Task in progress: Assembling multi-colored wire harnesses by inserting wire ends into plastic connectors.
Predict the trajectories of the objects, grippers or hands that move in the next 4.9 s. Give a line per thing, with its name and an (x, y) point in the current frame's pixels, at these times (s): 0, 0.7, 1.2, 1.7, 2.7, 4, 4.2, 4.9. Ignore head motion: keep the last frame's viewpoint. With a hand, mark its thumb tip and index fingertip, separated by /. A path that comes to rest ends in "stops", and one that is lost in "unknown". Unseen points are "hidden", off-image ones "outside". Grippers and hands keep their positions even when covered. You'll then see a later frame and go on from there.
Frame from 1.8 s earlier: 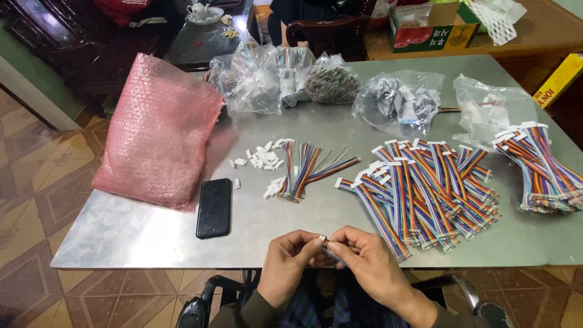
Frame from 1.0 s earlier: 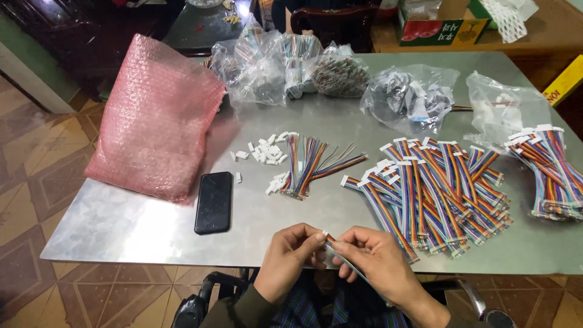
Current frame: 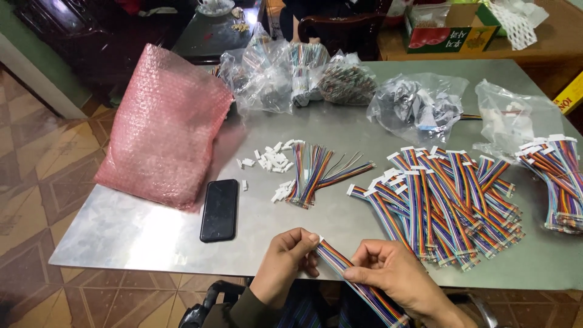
rainbow ribbon wire harness: (361, 282) (361, 296) (357, 295) (352, 297) (348, 299) (400, 261) (410, 253) (410, 253)
rainbow ribbon wire harness: (299, 172) (299, 172) (299, 172) (299, 172) (299, 172) (299, 172) (300, 168) (351, 233)
left hand: (318, 234)/(317, 249) (319, 234)/(319, 246) (331, 245)/(328, 236) (331, 246)/(331, 234) (336, 255)/(337, 235) (311, 214)/(295, 197) (294, 195)/(291, 197) (333, 264)/(325, 250)
right hand: (341, 275)/(357, 275) (342, 264)/(347, 278) (341, 262)/(345, 282) (338, 271)/(343, 279) (338, 272)/(344, 280) (381, 231)/(394, 204) (363, 253)/(368, 235) (336, 257)/(334, 254)

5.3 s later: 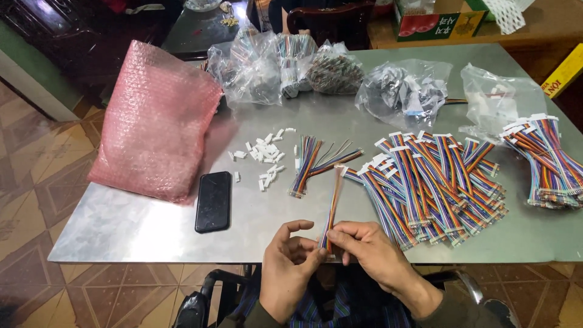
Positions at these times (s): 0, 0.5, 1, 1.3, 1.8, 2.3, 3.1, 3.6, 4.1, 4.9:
rainbow ribbon wire harness: (332, 211) (329, 218) (339, 215) (342, 220) (340, 249) (338, 275) (353, 269) (361, 258) (363, 252) (351, 244)
white plastic connector: hidden hidden hidden hidden hidden hidden hidden (262, 183) (281, 201) (322, 237)
left hand: (327, 247)/(314, 226) (323, 247)/(307, 229) (331, 256)/(313, 229) (333, 258)/(315, 231) (330, 289)/(316, 259) (317, 261)/(312, 246) (322, 234)/(317, 246) (269, 185)/(255, 185) (296, 224)/(297, 220) (320, 237)/(325, 227)
right hand: (326, 234)/(330, 254) (327, 244)/(328, 247) (322, 246)/(323, 246) (319, 250)/(316, 247) (326, 241)/(331, 241) (324, 246)/(339, 253) (323, 246)/(326, 253) (334, 236)/(335, 241) (333, 238)/(335, 245) (331, 243)/(337, 255)

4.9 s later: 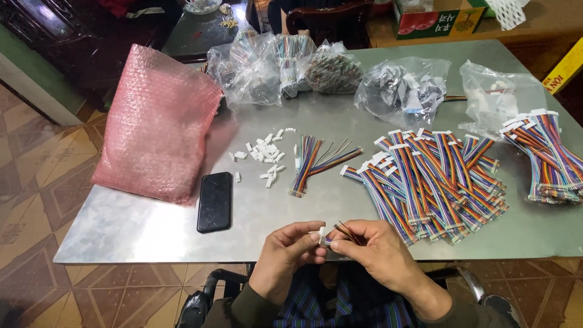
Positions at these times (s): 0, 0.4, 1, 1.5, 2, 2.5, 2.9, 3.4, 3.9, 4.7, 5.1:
rainbow ribbon wire harness: (351, 242) (350, 241) (349, 244) (348, 243) (347, 241) (347, 242) (345, 243) (344, 241) (348, 249) (337, 215) (341, 237)
white plastic connector: (322, 236) (323, 237) (326, 240) (326, 238) (326, 235) (325, 233) (326, 233) (326, 228) (324, 227) (334, 167) (342, 190)
left hand: (320, 236)/(325, 226) (320, 236)/(326, 227) (321, 244)/(328, 233) (322, 241)/(328, 230) (321, 234)/(329, 234) (322, 231)/(321, 247) (322, 230)/(322, 245) (321, 227)/(321, 242) (317, 227)/(318, 240) (336, 256)/(330, 267) (340, 280)/(328, 287)
right hand: (331, 242)/(337, 253) (332, 243)/(338, 255) (329, 248)/(339, 260) (330, 243)/(329, 252) (331, 240)/(338, 254) (326, 247)/(330, 251) (326, 241)/(327, 252) (324, 240)/(329, 247) (322, 237)/(325, 246) (325, 249)/(335, 256) (344, 228)/(349, 234)

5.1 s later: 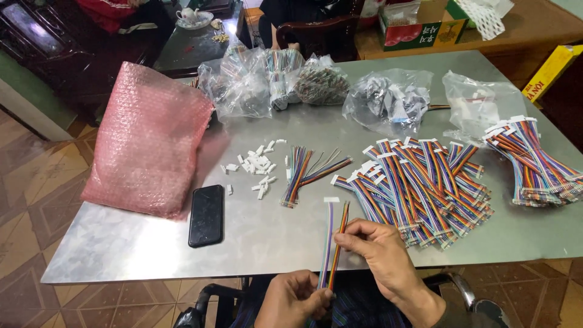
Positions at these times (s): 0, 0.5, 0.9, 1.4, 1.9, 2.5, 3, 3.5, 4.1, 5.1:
rainbow ribbon wire harness: (332, 247) (327, 283) (331, 299) (352, 281) (349, 286) (353, 288) (353, 287) (341, 268) (333, 262) (344, 273)
white plastic connector: (332, 200) (312, 237) (313, 244) (313, 253) (313, 247) (316, 247) (319, 247) (316, 247) (318, 247) (306, 239)
left hand: (332, 290)/(320, 297) (324, 263)/(311, 239) (322, 253)/(318, 262) (314, 255)/(319, 245) (310, 245)/(316, 237) (312, 246)/(319, 240) (319, 253)/(320, 241) (317, 250)/(319, 241) (321, 249)/(320, 243) (307, 234)/(307, 251)
right hand: (334, 237)/(340, 243) (322, 256)/(334, 263) (317, 272)/(334, 279) (325, 247)/(325, 256) (324, 251)/(318, 252) (323, 249)/(320, 254) (329, 249)/(329, 258) (324, 249)/(324, 260) (323, 249)/(327, 260) (320, 263)/(328, 268)

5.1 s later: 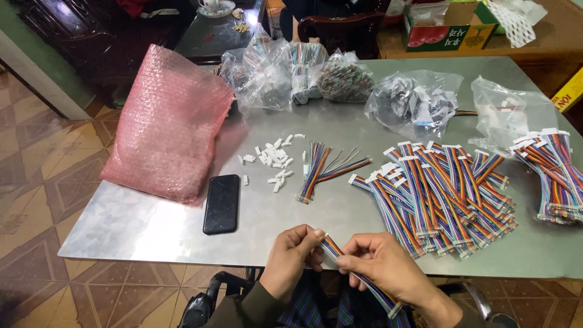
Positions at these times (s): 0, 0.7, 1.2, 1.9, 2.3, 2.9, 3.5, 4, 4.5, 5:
rainbow ribbon wire harness: (359, 273) (372, 270) (373, 269) (361, 268) (411, 231) stops
rainbow ribbon wire harness: (315, 173) (315, 173) (314, 167) (328, 197) (319, 206) (314, 216) (328, 212) (333, 225) (347, 248) (340, 278)
white plastic connector: (322, 236) (334, 222) (335, 222) (328, 220) (375, 185) hidden hidden hidden hidden hidden
left hand: (322, 230)/(322, 248) (320, 201)/(304, 195) (307, 190)/(298, 184) (328, 221)/(326, 226) (320, 235)/(305, 222) (312, 242)/(298, 224) (321, 248)/(308, 229) (327, 250)/(311, 227) (337, 283)/(326, 248) (331, 249)/(326, 239)
right hand: (334, 261)/(341, 267) (345, 249)/(354, 260) (344, 250)/(356, 260) (337, 253)/(338, 257) (379, 197)/(387, 181) (339, 201)/(333, 191) (323, 243)/(327, 250) (334, 242)/(338, 248) (335, 240)/(335, 241) (324, 249)/(337, 263)

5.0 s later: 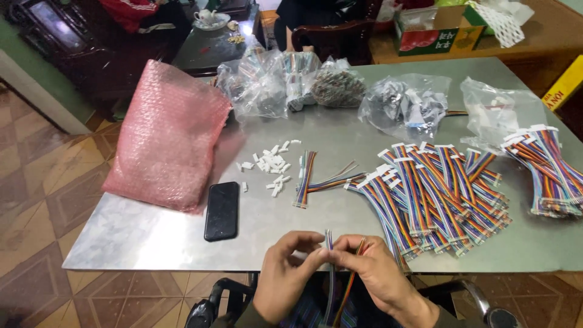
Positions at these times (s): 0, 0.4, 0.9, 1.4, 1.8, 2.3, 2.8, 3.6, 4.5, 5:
rainbow ribbon wire harness: (338, 280) (352, 288) (357, 278) (365, 266) (364, 258) (349, 245) stops
white plastic connector: hidden hidden hidden (273, 190) (291, 208) (318, 237) (324, 240) (325, 243) stops
left hand: (328, 251)/(324, 242) (333, 244)/(329, 252) (329, 234)/(326, 242) (279, 196)/(270, 197) (315, 243)/(320, 244) (318, 235)/(324, 224) (322, 237)/(328, 230) (324, 240)/(330, 233) (324, 246)/(330, 237) (323, 245)/(331, 236)
right hand: (322, 252)/(335, 265) (328, 263)/(336, 269) (329, 246)/(334, 254) (336, 241)/(338, 246) (337, 240)/(337, 247) (334, 246)/(342, 257) (332, 249)/(336, 259) stops

